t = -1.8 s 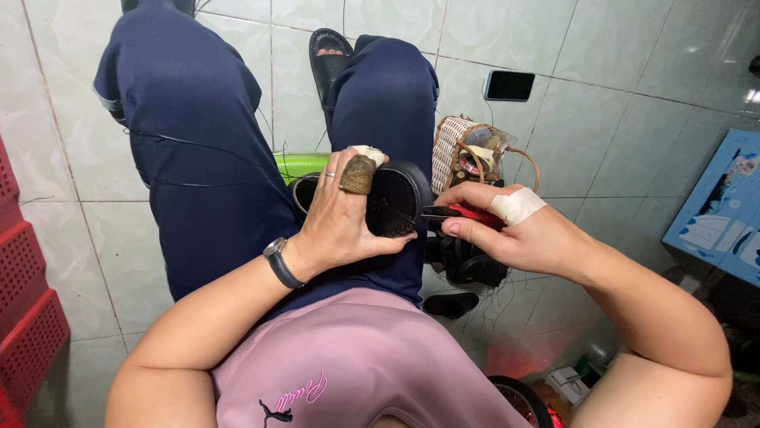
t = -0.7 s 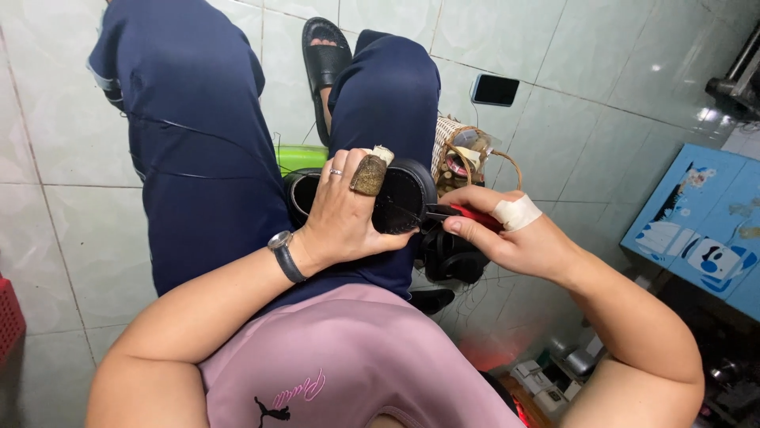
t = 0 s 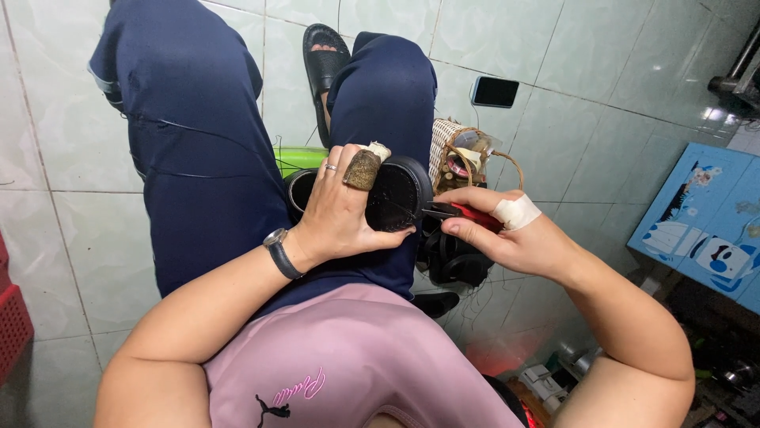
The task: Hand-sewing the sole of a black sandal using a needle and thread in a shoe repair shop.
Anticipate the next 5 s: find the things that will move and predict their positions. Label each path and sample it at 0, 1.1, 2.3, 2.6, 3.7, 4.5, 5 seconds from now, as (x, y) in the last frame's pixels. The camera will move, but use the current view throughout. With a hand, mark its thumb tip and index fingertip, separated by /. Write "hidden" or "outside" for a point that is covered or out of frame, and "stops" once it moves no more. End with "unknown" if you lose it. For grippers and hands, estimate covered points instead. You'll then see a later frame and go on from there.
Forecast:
black sandal: (380, 196) (375, 203) (388, 196) (383, 201) (359, 197) (359, 193) (353, 202)
red thread snips: (463, 213) (454, 226) (456, 213) (484, 216) (396, 166) (416, 140) (416, 140)
wooden-handled awl: hidden hidden hidden hidden (379, 157) (400, 167) (440, 229)
left hand: (408, 231)/(388, 154) (399, 243)/(389, 163) (409, 225)/(387, 164) (407, 232)/(385, 162) (376, 247)/(352, 155) (376, 245)/(354, 157) (376, 251)/(370, 159)
right hand: (445, 222)/(433, 203) (438, 241)/(426, 224) (441, 222)/(437, 209) (469, 224)/(461, 205) (393, 164)/(397, 163) (404, 154)/(413, 148) (428, 239)/(412, 215)

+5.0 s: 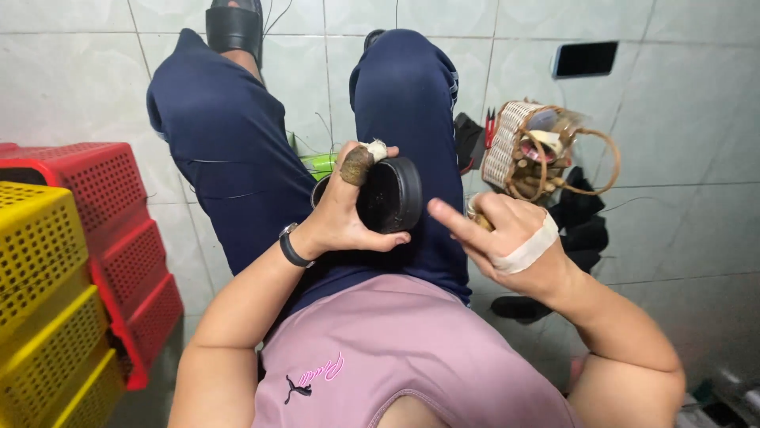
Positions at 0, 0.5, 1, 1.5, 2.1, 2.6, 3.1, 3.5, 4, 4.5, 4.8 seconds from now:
black sandal: (380, 195) (374, 200) (377, 201) (392, 196) (402, 189) (410, 194) (414, 195) (330, 175) (374, 177) (364, 196) (367, 171)
wooden-handled awl: (479, 218) (466, 230) (467, 225) (466, 223) (467, 210) (466, 213) (469, 214) (469, 223) (449, 199) (433, 215) (430, 206)
black thread: (232, 196) (232, 196) (232, 196) (232, 196) (232, 196) (232, 196) (232, 196) (232, 196) (252, 205) (271, 213) (284, 218)
left hand: (407, 241)/(393, 152) (404, 246)/(390, 157) (409, 245)/(392, 156) (424, 231)/(398, 152) (428, 227)/(402, 148) (433, 227)/(405, 154) (437, 226)/(408, 166) (413, 224)/(408, 169) (413, 223)/(393, 188) (395, 254)/(384, 250) (392, 215)/(391, 196)
right hand: (463, 229)/(440, 205) (459, 240)/(422, 215) (467, 237)/(423, 212) (469, 229)/(433, 201) (483, 216)/(426, 187) (459, 212)/(449, 195) (466, 220)/(454, 199) (465, 233)/(456, 214) (441, 205)/(432, 192) (435, 216)/(417, 202) (428, 211)/(410, 197)

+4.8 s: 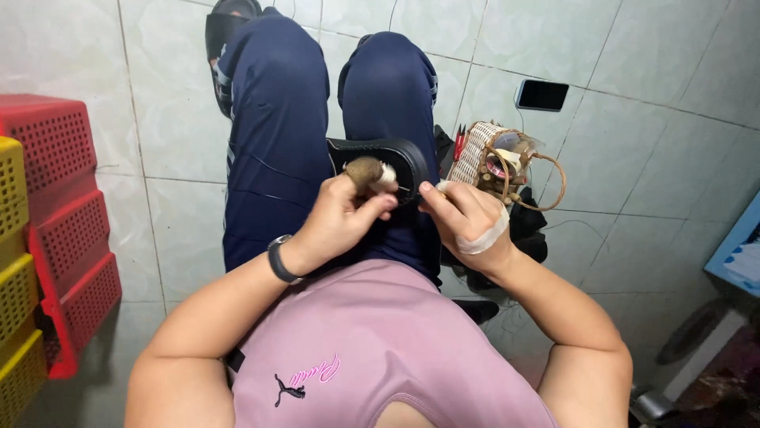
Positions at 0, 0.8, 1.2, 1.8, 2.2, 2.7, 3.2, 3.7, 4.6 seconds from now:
black sandal: (378, 157) (384, 156) (382, 156) (378, 154) (384, 161) (392, 167) (381, 164) (381, 164) (402, 132)
wooden-handled awl: (430, 196) (466, 214) (451, 217) (438, 213) (562, 221) (500, 193) (445, 194) (482, 168) (473, 166)
black thread: (279, 196) (424, 205) (399, 199) (395, 211) (444, 199) (413, 194) (395, 154) (427, 191) (305, 139)
left hand: (396, 201)/(396, 184) (413, 208)/(397, 177) (395, 211)/(390, 191) (408, 229)/(400, 206) (397, 201)/(372, 186) (371, 190)/(363, 159) (398, 103)/(403, 129) (410, 203)/(405, 184) (416, 173)/(398, 151)
right hand: (429, 200)/(418, 185) (437, 218)/(436, 207) (423, 213)/(416, 216) (413, 214)/(406, 214) (652, 228)/(638, 231) (483, 188)/(490, 151) (430, 177)/(405, 160) (443, 176)/(438, 148) (471, 178)/(433, 157)

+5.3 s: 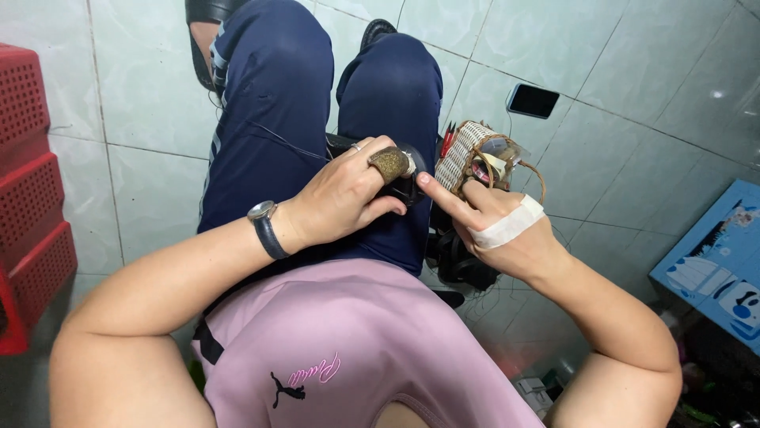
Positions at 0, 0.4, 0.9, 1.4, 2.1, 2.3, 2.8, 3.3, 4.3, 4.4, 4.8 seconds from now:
black sandal: (398, 172) (401, 179) (422, 170) (423, 172) (421, 176) (416, 181) (400, 185) stops
red thread snips: (446, 140) (446, 140) (446, 140) (447, 140) (460, 144) (510, 163) (453, 207) (444, 201) (438, 198) (437, 198) (424, 199)
wooden-handled awl: (463, 196) (499, 153) (418, 131) (410, 126) stops
left hand: (412, 208)/(396, 176) (409, 230)/(401, 169) (408, 219)/(400, 143) (416, 218)/(402, 135) (413, 216)/(403, 138) (414, 218)/(402, 141) (413, 221)/(401, 145) (413, 221)/(402, 144) (407, 214)/(403, 144) (407, 213)/(403, 145) (408, 208)/(402, 146)
right hand: (462, 206)/(423, 179) (476, 151)/(483, 125) (415, 138)/(428, 125) (426, 146)/(432, 145) (447, 142)/(455, 138) (488, 162)/(486, 154) (440, 215)/(431, 203) (444, 207)/(427, 199) (440, 202)/(426, 196) (442, 204)/(429, 198) (435, 210)/(429, 199)

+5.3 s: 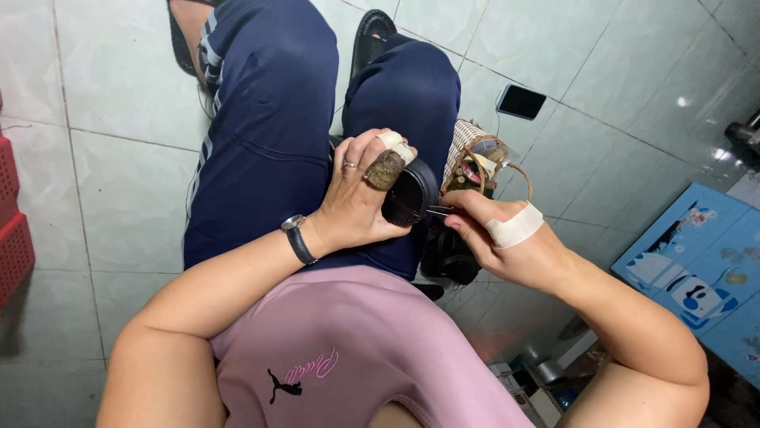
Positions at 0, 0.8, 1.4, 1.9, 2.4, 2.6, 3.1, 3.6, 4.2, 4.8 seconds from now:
black sandal: (407, 193) (403, 195) (395, 198) (389, 200) (382, 201) (383, 201) (383, 203) (392, 202) (398, 197) (398, 199)
red thread snips: (444, 212) (445, 217) (445, 220) (433, 224) (412, 233) (412, 233) (416, 233) (426, 227) (437, 217) (440, 220)
left hand: (411, 216)/(413, 153) (407, 223)/(415, 153) (403, 235)/(412, 157) (404, 238)/(415, 159) (392, 240)/(403, 166) (392, 240)/(404, 168) (392, 239)/(405, 168) (399, 250)/(409, 164) (415, 244)/(411, 163) (410, 240)/(406, 169)
right hand: (452, 222)/(444, 206) (448, 225)/(436, 205) (449, 226)/(434, 211) (443, 230)/(433, 225) (421, 239)/(430, 234) (421, 240)/(432, 236) (426, 240)/(434, 235) (434, 235)/(447, 234) (446, 228)/(436, 213) (444, 228)/(433, 210)

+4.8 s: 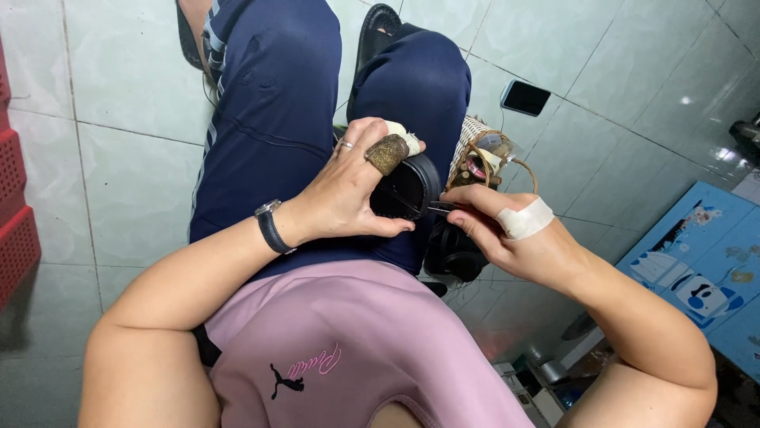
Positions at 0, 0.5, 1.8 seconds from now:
red thread snips: (445, 207) (444, 204) (504, 204)
right hand: (450, 214)/(439, 197) (452, 213)/(442, 200) (501, 202)/(488, 179)

